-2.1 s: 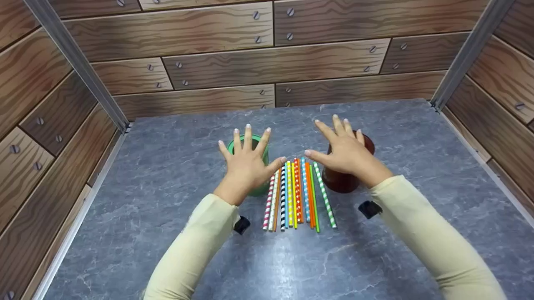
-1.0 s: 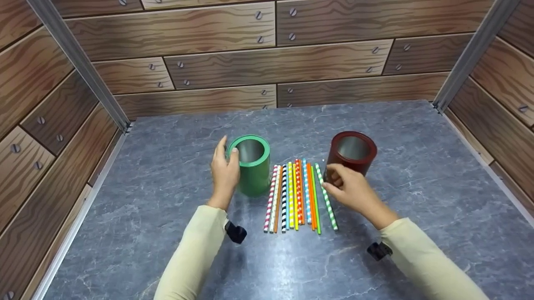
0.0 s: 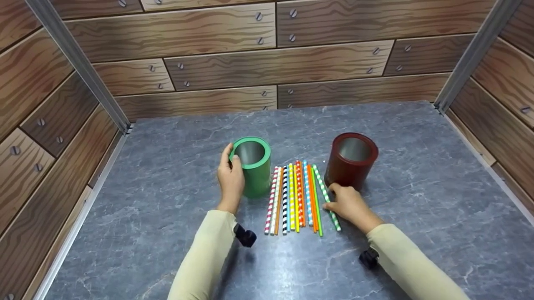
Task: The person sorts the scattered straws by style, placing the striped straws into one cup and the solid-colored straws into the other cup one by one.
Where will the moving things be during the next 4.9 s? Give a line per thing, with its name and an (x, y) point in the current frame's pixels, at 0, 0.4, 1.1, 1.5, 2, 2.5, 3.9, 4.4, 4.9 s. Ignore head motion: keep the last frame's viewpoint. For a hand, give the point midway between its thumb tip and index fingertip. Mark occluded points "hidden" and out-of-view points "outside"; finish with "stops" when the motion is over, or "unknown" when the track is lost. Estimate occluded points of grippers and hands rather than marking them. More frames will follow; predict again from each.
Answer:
green and white striped straw: (326, 197) (329, 199) (325, 196) (313, 181) (299, 160) (288, 139) (271, 138) (266, 146) (260, 154)
right hand: (331, 201) (334, 204) (330, 200) (319, 185) (306, 165) (295, 148) (275, 145) stops

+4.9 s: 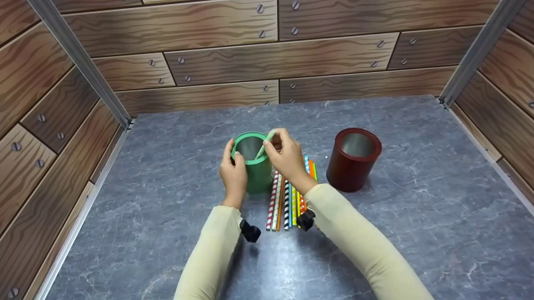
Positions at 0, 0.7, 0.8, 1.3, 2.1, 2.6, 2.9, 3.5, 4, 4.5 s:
blue and white striped straw: (307, 164) (307, 164) (307, 164) (307, 164) (307, 164) (307, 164) (307, 164) (305, 189) stops
right hand: (274, 144) (275, 146) (276, 146) (287, 147) (307, 163) (312, 176) (314, 180) (309, 186) stops

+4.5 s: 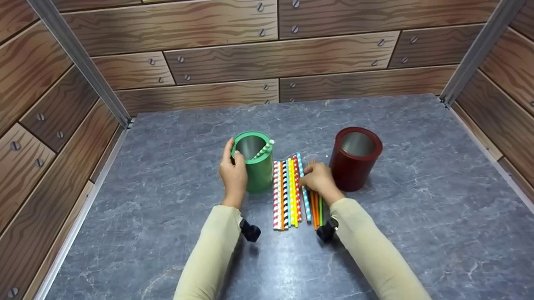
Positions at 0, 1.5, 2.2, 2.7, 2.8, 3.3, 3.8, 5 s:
blue and white striped straw: (304, 187) (297, 150) (299, 131) (283, 134) (280, 135) (270, 142) (265, 148) (254, 150)
right hand: (308, 181) (309, 146) (311, 131) (297, 135) (294, 137) (283, 142) (273, 148) (263, 160)

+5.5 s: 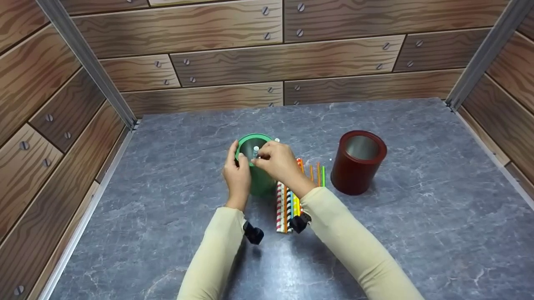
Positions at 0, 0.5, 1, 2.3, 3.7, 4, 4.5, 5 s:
red and white striped straw: (300, 164) (300, 164) (300, 164) (300, 164) (297, 191) (297, 191) (298, 190) (294, 186)
right hand: (263, 166) (262, 165) (268, 161) (302, 171) (302, 184) (303, 184) (304, 180) (304, 176)

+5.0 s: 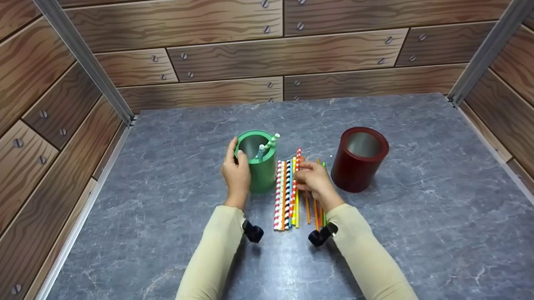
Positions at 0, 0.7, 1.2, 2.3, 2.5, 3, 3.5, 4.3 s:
red and white striped straw: (295, 183) (290, 167) (296, 151) (304, 133) (299, 135) (288, 136) (276, 143) (269, 150)
right hand: (304, 173) (301, 158) (307, 142) (316, 135) (311, 135) (299, 136) (282, 145) (274, 154)

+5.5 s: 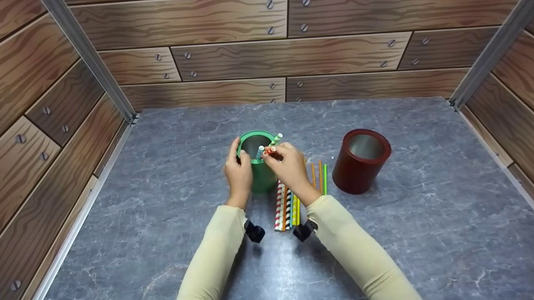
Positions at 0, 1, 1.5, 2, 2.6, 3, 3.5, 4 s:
right hand: (271, 156) (274, 154) (282, 156) (296, 165) (302, 174) (301, 180) (300, 184) (298, 188)

